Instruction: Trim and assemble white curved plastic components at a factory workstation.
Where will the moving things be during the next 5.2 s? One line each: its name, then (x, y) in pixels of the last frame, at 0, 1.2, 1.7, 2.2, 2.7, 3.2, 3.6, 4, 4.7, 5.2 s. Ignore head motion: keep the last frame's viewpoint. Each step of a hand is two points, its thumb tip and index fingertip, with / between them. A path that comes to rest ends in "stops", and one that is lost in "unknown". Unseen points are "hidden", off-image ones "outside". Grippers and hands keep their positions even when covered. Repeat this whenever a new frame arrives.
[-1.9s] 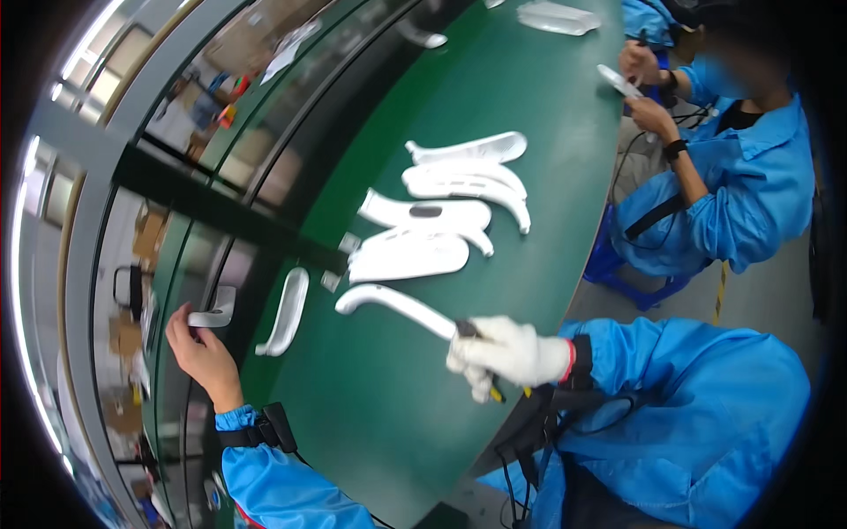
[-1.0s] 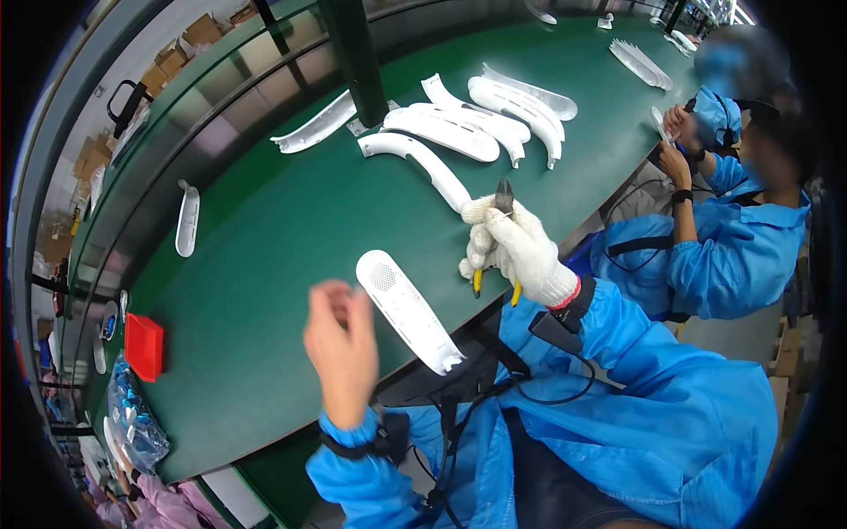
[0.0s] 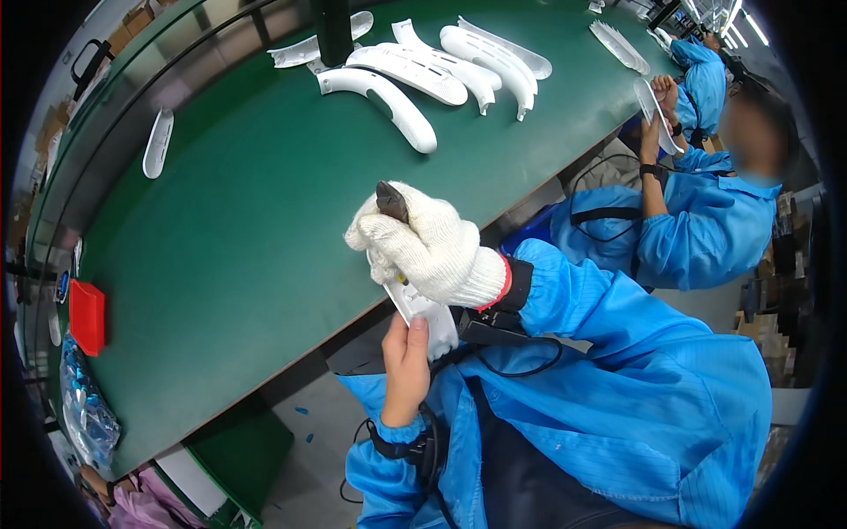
yellow-handled cutters: (396, 231) (382, 200) (369, 199) (354, 215) (386, 185) (391, 193) (385, 188) (396, 202) (391, 213) (391, 219)
white curved perforated shell: (413, 298) (415, 293) (416, 295) (419, 306) (414, 283) (415, 285) (411, 285) (395, 258) (387, 266) (385, 275)
left hand: (415, 320)/(412, 295) (376, 286)/(430, 264) (377, 286)/(437, 272) (381, 290)/(413, 260) (384, 286)/(428, 254) (387, 287)/(419, 257) (437, 330)/(444, 311) (421, 290)/(438, 281) (424, 304)/(437, 296) (420, 312)/(436, 304)
right hand: (369, 220)/(363, 232) (352, 191)/(353, 210) (337, 188)/(346, 215) (324, 197)/(340, 216) (353, 173)/(363, 197) (358, 185)/(367, 203) (355, 171)/(360, 195) (373, 181)/(369, 206) (361, 193)/(361, 220) (357, 198)/(357, 223)

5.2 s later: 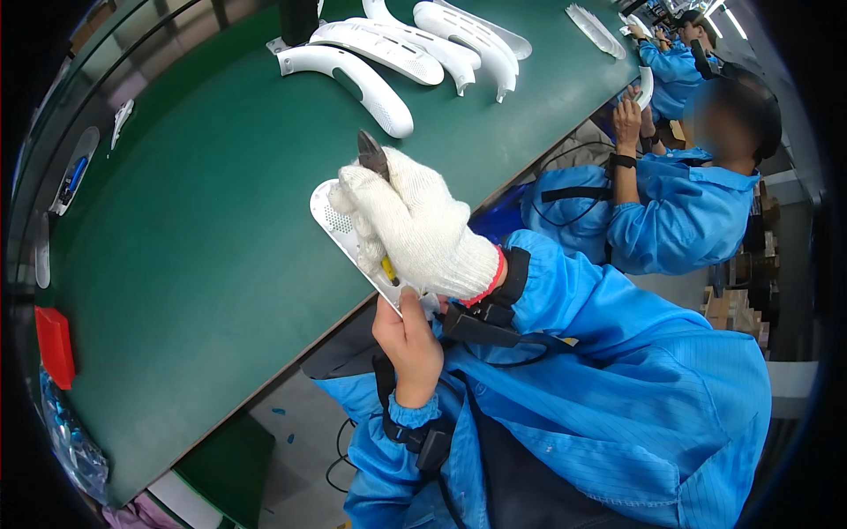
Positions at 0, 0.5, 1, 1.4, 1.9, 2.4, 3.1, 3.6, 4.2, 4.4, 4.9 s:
yellow-handled cutters: (383, 193) (385, 211) (389, 231) (387, 289) (437, 312) (434, 349) (428, 172) (413, 160) (403, 167) stops
white curved perforated shell: (369, 251) (372, 268) (375, 282) (378, 305) (389, 321) (381, 322) (253, 350) (171, 10) outside outside outside
left hand: (405, 288)/(420, 279) (407, 305)/(423, 293) (413, 322)/(429, 311) (417, 340)/(430, 324) (427, 347)/(440, 332) (422, 351)/(434, 337) (278, 397)/(261, 374) (117, 171)/(117, 150) (142, 106)/(142, 80) (121, 147)/(118, 128) (130, 97)/(130, 67)
right hand: (350, 172)/(346, 198) (355, 191)/(345, 212) (355, 221)/(349, 236) (356, 280)/(355, 263) (410, 327)/(395, 315) (403, 373)/(381, 341) (400, 140)/(387, 173) (386, 140)/(375, 169) (377, 146)/(367, 177) (377, 147)/(366, 177) (381, 153)/(367, 181)

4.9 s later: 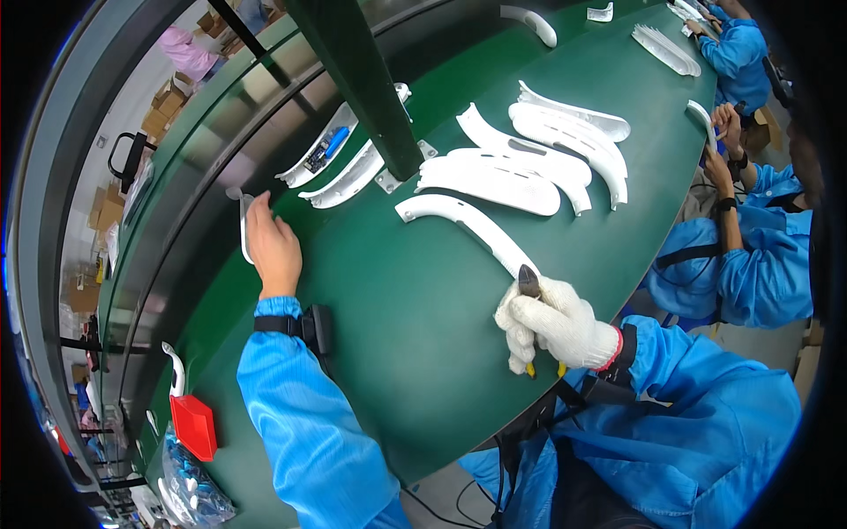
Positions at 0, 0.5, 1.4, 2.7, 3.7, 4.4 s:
white curved perforated shell: (246, 226) (246, 226) (246, 226) (246, 226) (358, 113) (375, 374)
white shell with blue insert: (324, 148) (334, 134) (359, 136) (310, 195) (382, 102) (382, 102)
left hand: (276, 221)/(267, 196) (307, 173)/(312, 162) (333, 194)/(335, 181) (285, 246)/(288, 214) (337, 141)/(339, 129) (356, 414)/(339, 392)

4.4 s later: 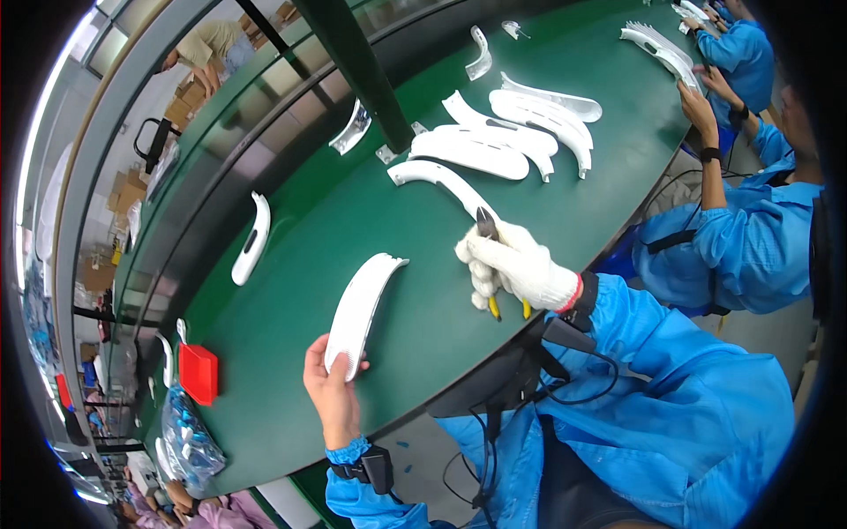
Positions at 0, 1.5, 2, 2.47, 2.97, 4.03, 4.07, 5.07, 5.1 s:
yellow-handled cutters: (495, 254) (453, 292) (459, 291) (443, 325) (429, 337) (421, 312) (422, 312) stops
white curved perforated shell: (359, 308) (462, 364) (482, 361) (487, 368) (484, 378) (483, 372) stops
left hand: (341, 350)/(329, 332) (449, 383)/(496, 354) (464, 378)/(512, 357) (456, 369)/(484, 339) (453, 372)/(479, 342) (457, 371)/(490, 342) (457, 372)/(489, 343) (457, 377)/(482, 346) (461, 377)/(485, 348)
right hand: (474, 243)/(472, 254) (429, 285)/(432, 296) (437, 289)/(433, 294) (415, 324)/(419, 323) (400, 335)/(408, 334) (386, 310)/(406, 322) (388, 308)/(407, 321) (391, 309)/(411, 314) (393, 305)/(412, 311)

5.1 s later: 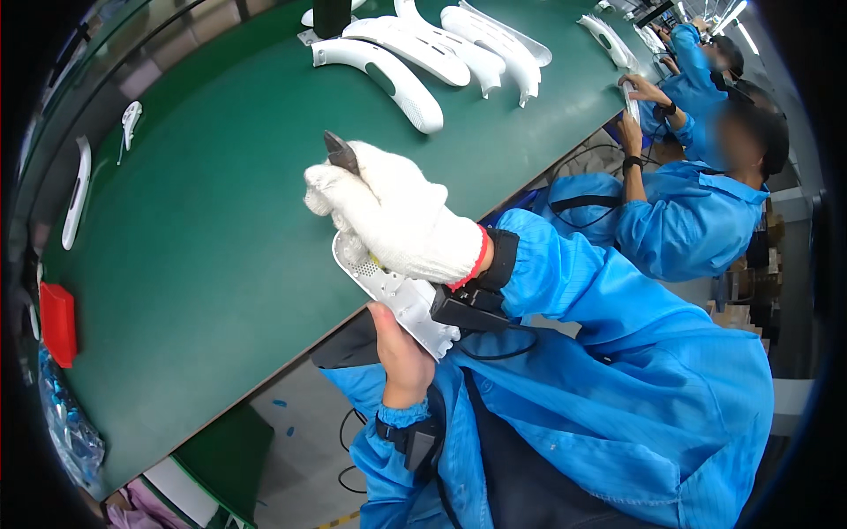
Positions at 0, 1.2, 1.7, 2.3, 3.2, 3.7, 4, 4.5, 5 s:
yellow-handled cutters: (359, 189) (386, 189) (380, 172) (394, 196) (380, 188) (395, 185) (424, 138) (413, 155) (415, 153)
white curved perforated shell: (394, 294) (369, 256) (373, 255) (376, 253) (372, 255) (380, 250) (374, 262) (157, 109) (171, 72)
left hand: (373, 303)/(396, 271) (410, 296)/(426, 284) (417, 291)/(429, 281) (413, 289)/(431, 282) (414, 289)/(431, 286) (414, 286)/(430, 281) (395, 312)/(401, 300) (115, 199)/(115, 178) (122, 133)/(121, 109)
right hand: (316, 174)/(331, 196) (347, 169)/(348, 203) (344, 156)/(352, 179) (356, 175)/(358, 200) (343, 167)/(354, 194) (359, 169)/(364, 188) (392, 121)/(373, 131) (386, 136)/(381, 156) (388, 138)/(382, 160)

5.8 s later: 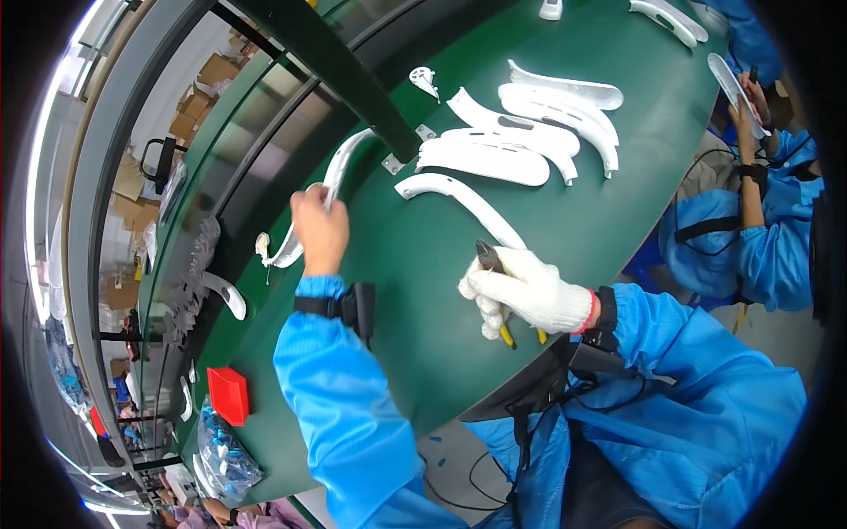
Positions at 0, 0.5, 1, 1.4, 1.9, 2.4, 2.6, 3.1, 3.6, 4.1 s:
yellow-handled cutters: (503, 286) (501, 291) (512, 330) (508, 317) (497, 345) (501, 337) (491, 356) (424, 408) (424, 412) (403, 401)
white curved slotted shell: (337, 165) (384, 347) (381, 320) (413, 398) (442, 421) (463, 419) (477, 404) (488, 414) (482, 420) (478, 420)
left hand: (329, 205)/(324, 192) (340, 358)/(333, 344) (392, 329)/(372, 314) (449, 420)/(397, 400) (464, 443)/(427, 434) (437, 433)/(495, 396) (455, 416)/(514, 393) (462, 421)/(497, 384) (453, 418)/(484, 386) (442, 418)/(493, 391)
right hand: (479, 280)/(479, 293) (478, 292)/(476, 290) (492, 333)/(482, 328) (492, 317)/(481, 322) (486, 354)/(477, 351) (477, 336)/(472, 338) (464, 355)/(457, 352) (397, 409)/(401, 404) (391, 418)/(402, 401) (376, 406)/(392, 404)

